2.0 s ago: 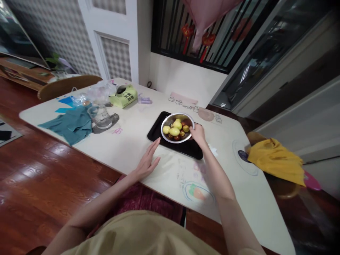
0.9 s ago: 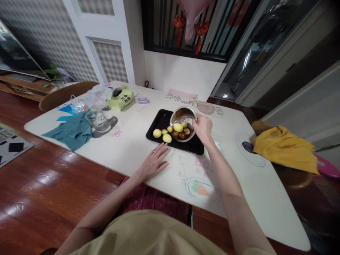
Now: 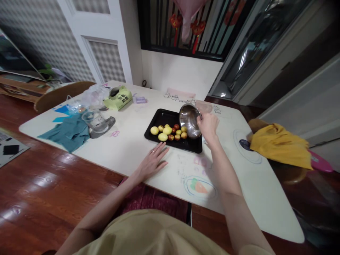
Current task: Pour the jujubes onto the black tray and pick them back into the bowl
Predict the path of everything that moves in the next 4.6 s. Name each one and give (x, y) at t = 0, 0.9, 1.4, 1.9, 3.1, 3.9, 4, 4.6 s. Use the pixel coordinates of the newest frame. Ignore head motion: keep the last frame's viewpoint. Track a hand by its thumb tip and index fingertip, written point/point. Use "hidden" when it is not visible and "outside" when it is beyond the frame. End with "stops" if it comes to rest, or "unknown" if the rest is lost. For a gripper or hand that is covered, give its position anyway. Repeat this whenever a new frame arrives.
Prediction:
stainless steel bowl: (190, 121) (172, 167) (172, 165) stops
mottled yellow-red jujube: hidden (188, 132) (188, 132) (186, 132) (168, 157) (169, 157) (169, 157) (165, 156)
red and yellow jujube: hidden hidden (178, 137) (178, 137) (178, 137) (181, 134) (179, 135) (177, 148)
left hand: (167, 163)/(170, 149) (147, 157)/(153, 140) (156, 168)/(166, 153) (156, 168)/(167, 154) (156, 166)/(167, 160) stops
right hand: (200, 117)/(199, 114) (172, 148)/(170, 149) (191, 129)/(189, 128) (185, 136)/(184, 132) (179, 134)/(175, 134) (182, 139)/(179, 134) (179, 141)/(176, 136) (165, 161)/(162, 158)

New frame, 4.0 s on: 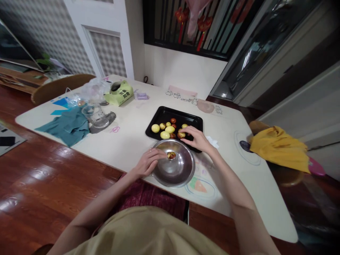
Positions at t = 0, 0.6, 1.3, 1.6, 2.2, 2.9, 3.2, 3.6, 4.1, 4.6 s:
red and yellow jujube: (181, 134) (179, 147) (176, 170) stops
speckled yellow-green jujube: (180, 131) (180, 131) (183, 132) (186, 133) (178, 145) (176, 154) (176, 160) stops
right hand: (180, 139)/(178, 134) (165, 159)/(163, 155) (184, 136)/(180, 131) (186, 136)/(183, 132) (178, 148)/(174, 145) (176, 158)/(172, 156) (178, 139)/(174, 135) (184, 133)/(183, 122) (178, 134)/(173, 125) (179, 133)/(173, 124)

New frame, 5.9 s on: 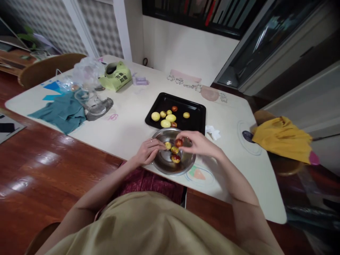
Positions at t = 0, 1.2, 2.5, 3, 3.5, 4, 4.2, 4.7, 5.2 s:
dark red jujube: (179, 142) (172, 156) stops
dark red jujube: (174, 108) (174, 108) (180, 116) (169, 146) (169, 150) (167, 154) (167, 154) (163, 152) (164, 154)
right hand: (180, 147)/(177, 142) (181, 144)/(178, 142) (179, 120)/(176, 115) (168, 150)/(165, 147) (168, 158)/(166, 152) (167, 159)/(166, 155) (167, 159)/(165, 155) (184, 122)/(181, 113) (186, 120)/(184, 109)

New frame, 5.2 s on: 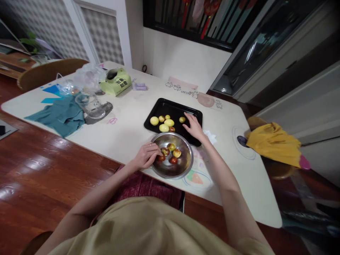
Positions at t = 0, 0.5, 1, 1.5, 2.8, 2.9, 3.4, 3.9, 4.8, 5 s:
small yellow jujube: (182, 120) (182, 123) (177, 135) (169, 157) (170, 164) stops
yellow jujube with brown spots: (161, 118) (161, 118) (161, 118) (161, 118) (161, 118) (161, 118) (161, 118) (162, 117) (169, 155) (169, 155)
left hand: (157, 154)/(162, 157) (157, 154)/(162, 157) (157, 154)/(162, 157) (157, 154)/(162, 158) (155, 140)/(160, 141) (154, 133)/(159, 131) (159, 122)/(161, 113) (161, 121)/(163, 117) (169, 160)/(172, 153) (169, 159)/(173, 152)
right hand: (183, 125)/(182, 114) (181, 126)/(180, 122) (178, 139)/(174, 134) (171, 159)/(169, 158) (166, 153)/(166, 154) (168, 147)/(168, 147) (164, 150)/(162, 148) (168, 146)/(166, 146) (193, 144)/(181, 145) (193, 145)/(180, 146)

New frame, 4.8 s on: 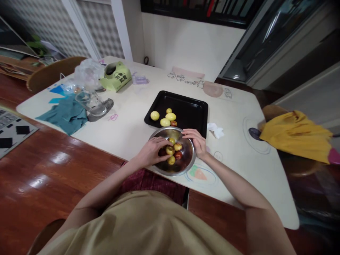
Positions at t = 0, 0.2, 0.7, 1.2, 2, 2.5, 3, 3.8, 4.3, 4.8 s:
small yellow jujube: (169, 110) (169, 110) (169, 110) (169, 110) (162, 121) (166, 139) (165, 143) stops
reddish-brown jujube: (174, 123) (174, 123) (174, 123) (174, 123) (174, 123) (174, 123) (174, 123) (174, 123) (176, 123) (182, 118)
left hand: (170, 155)/(173, 148) (170, 155)/(174, 148) (170, 148)/(174, 146) (162, 114)/(167, 108) (169, 123)/(173, 120) (165, 140)/(168, 140) (166, 141)/(170, 140) (160, 142)/(166, 147) stops
right hand: (195, 139)/(183, 140) (194, 140)/(182, 141) (195, 139)/(182, 142) (195, 139)/(182, 143) (194, 139)/(182, 144) (195, 139)/(182, 144) (195, 139)/(182, 144) (175, 125)/(176, 123) (174, 128)/(175, 123) (180, 123)/(181, 119)

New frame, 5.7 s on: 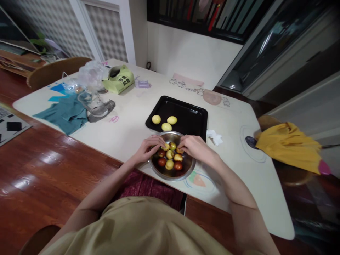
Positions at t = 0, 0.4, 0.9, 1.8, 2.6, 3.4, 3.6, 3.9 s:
large oval pale yellow fruit: (172, 120) (172, 120) (172, 120) (178, 119) (171, 144) (172, 146) stops
right hand: (181, 148)/(178, 152) (179, 144)/(177, 147) (174, 128)/(166, 123) (179, 125)/(176, 117) (171, 150)/(171, 142) (171, 154)/(171, 145) (168, 145)/(169, 138) (168, 129)/(163, 127)

